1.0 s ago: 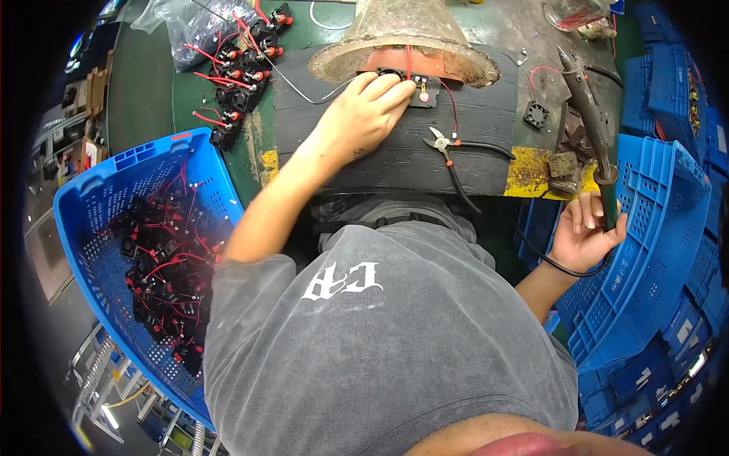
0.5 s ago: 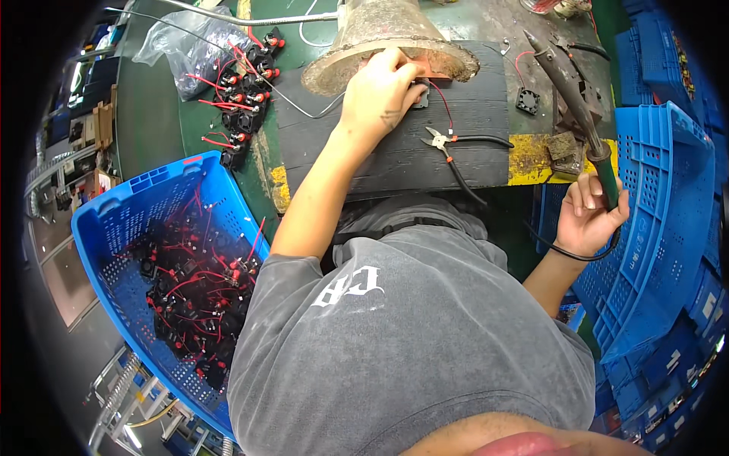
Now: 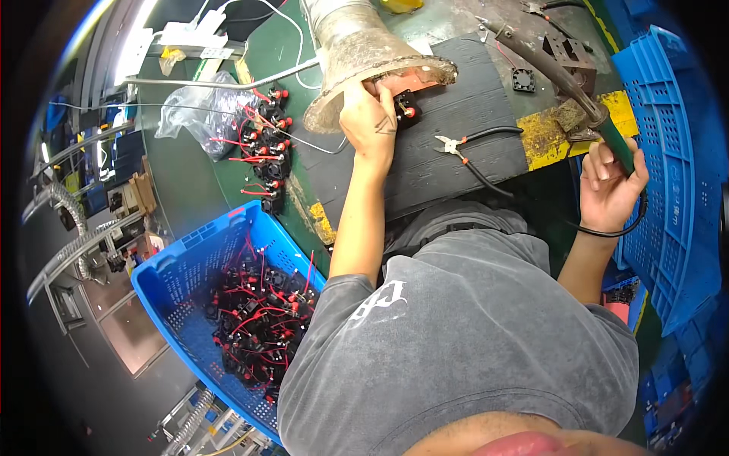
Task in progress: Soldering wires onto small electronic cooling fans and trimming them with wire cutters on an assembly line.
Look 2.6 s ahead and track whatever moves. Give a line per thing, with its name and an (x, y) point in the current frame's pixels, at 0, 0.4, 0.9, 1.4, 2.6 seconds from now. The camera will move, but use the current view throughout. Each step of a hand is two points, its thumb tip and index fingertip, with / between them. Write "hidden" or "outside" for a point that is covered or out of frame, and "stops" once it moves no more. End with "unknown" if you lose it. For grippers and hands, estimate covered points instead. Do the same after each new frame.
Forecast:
green-handled soldering iron: (567, 88) (568, 89) (569, 90) (571, 85) (583, 87)
left hand: (381, 83)/(372, 84) (376, 83)/(369, 73) (392, 141)/(379, 107) (390, 128)/(384, 101) (375, 141)/(374, 122)

